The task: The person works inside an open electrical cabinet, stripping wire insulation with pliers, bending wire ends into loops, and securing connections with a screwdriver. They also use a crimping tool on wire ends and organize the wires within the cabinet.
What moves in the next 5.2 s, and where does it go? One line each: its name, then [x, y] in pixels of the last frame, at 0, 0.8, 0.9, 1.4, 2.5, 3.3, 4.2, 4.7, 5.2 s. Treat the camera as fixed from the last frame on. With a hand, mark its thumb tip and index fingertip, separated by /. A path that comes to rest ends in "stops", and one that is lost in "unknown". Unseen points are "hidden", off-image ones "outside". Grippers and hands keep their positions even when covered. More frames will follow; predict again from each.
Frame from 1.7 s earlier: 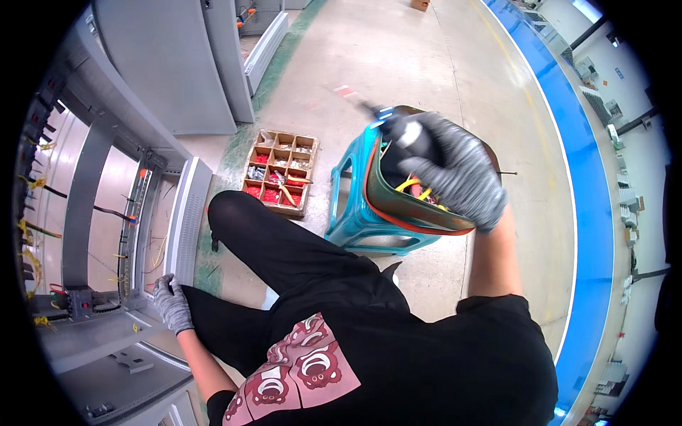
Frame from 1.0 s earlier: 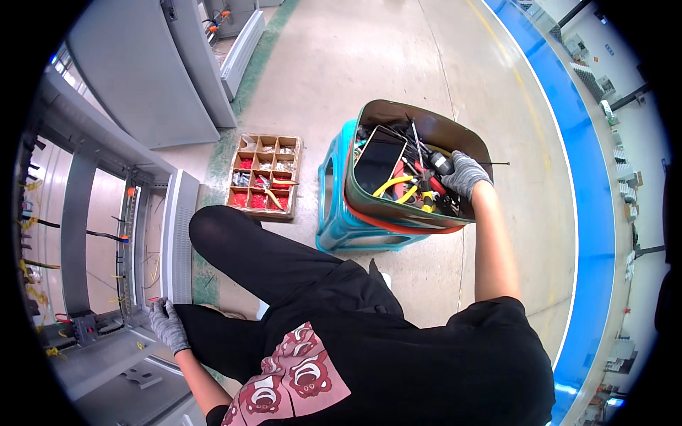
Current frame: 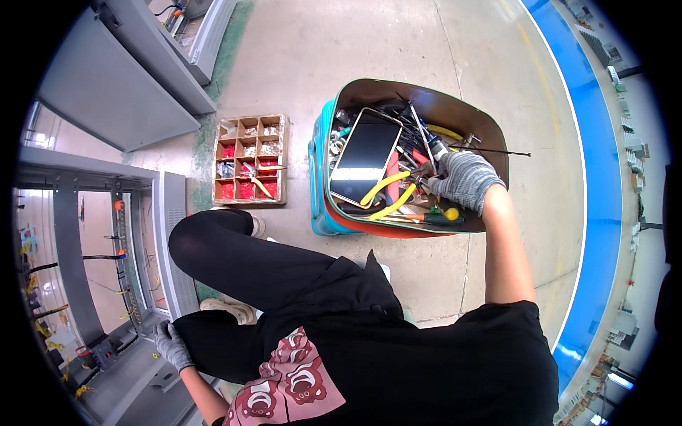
screwdriver with green and orange handle: [424, 217] [424, 217] [424, 217] hidden hidden [119, 326] [154, 307] stops
left hand: [168, 326]/[165, 324] [166, 329]/[164, 327] [167, 331]/[165, 330] [170, 319]/[167, 318] [167, 320]/[166, 318] [169, 331]/[167, 329] [149, 305]/[150, 300] stops
right hand: [430, 184]/[442, 166] [453, 178]/[456, 175] [456, 184]/[458, 182] [454, 208]/[457, 203] [474, 209]/[475, 199] [226, 251]/[230, 228] [163, 311]/[165, 303] stops

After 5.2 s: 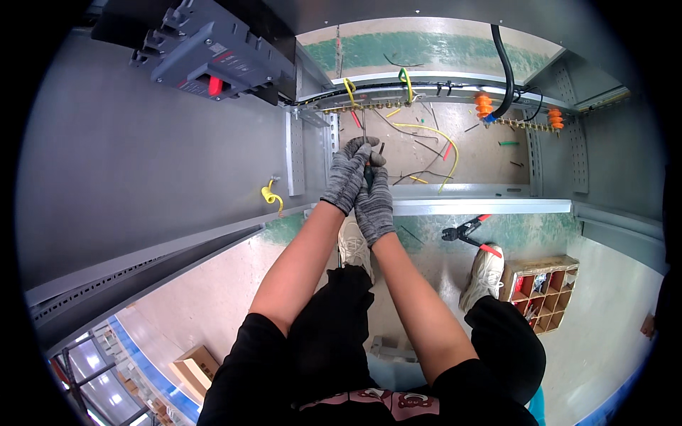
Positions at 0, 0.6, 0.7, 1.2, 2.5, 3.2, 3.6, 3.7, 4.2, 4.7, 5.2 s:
screwdriver with green and orange handle: [368, 164] [363, 163] [363, 163] [366, 162] [507, 182] [503, 172] [504, 172] [505, 172] [508, 172] [501, 174] [384, 177]
left hand: [369, 146]/[377, 143] [365, 146]/[373, 144] [366, 145]/[374, 143] [367, 145]/[375, 144] [512, 169]/[512, 169] [505, 158]/[509, 157] [506, 159]/[509, 155] [507, 161]/[509, 156] [515, 160]/[515, 157] [508, 160]/[508, 159] [385, 159]/[392, 154]
right hand: [362, 178]/[369, 167] [355, 178]/[368, 163] [355, 176]/[370, 162] [357, 164]/[365, 156] [500, 191]/[503, 187] [500, 177]/[505, 173] [503, 173]/[503, 169] [503, 174]/[501, 172] [506, 174]/[507, 172] [508, 173]/[496, 184] [381, 187]/[381, 178]

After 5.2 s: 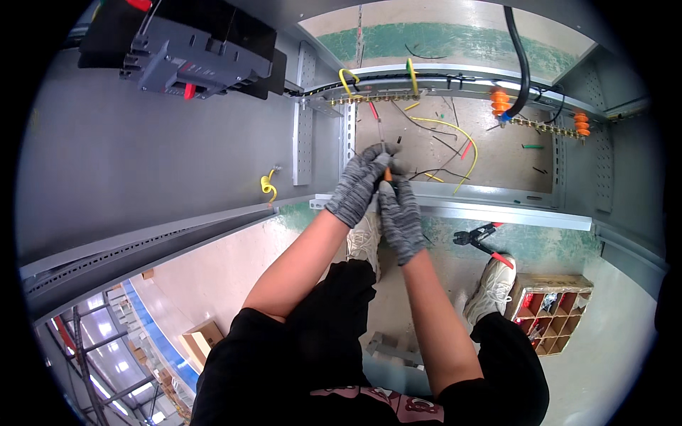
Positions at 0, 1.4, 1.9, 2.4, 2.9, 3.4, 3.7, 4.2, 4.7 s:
screwdriver with green and orange handle: [388, 174] [369, 149] [364, 182] [384, 214] [404, 406] outside outside hidden hidden
black crimping tool with red handles: [477, 239] [477, 239] [477, 239] [475, 240] outside outside hidden outside outside
left hand: [388, 155]/[398, 150] [371, 136]/[380, 136] [365, 157]/[375, 159] [401, 191]/[407, 190] outside/[466, 354] outside unknown
right hand: [384, 183]/[387, 174] [369, 150]/[356, 165] [392, 227]/[382, 226] [478, 252]/[481, 243] [417, 412]/[438, 382] outside outside outside outside

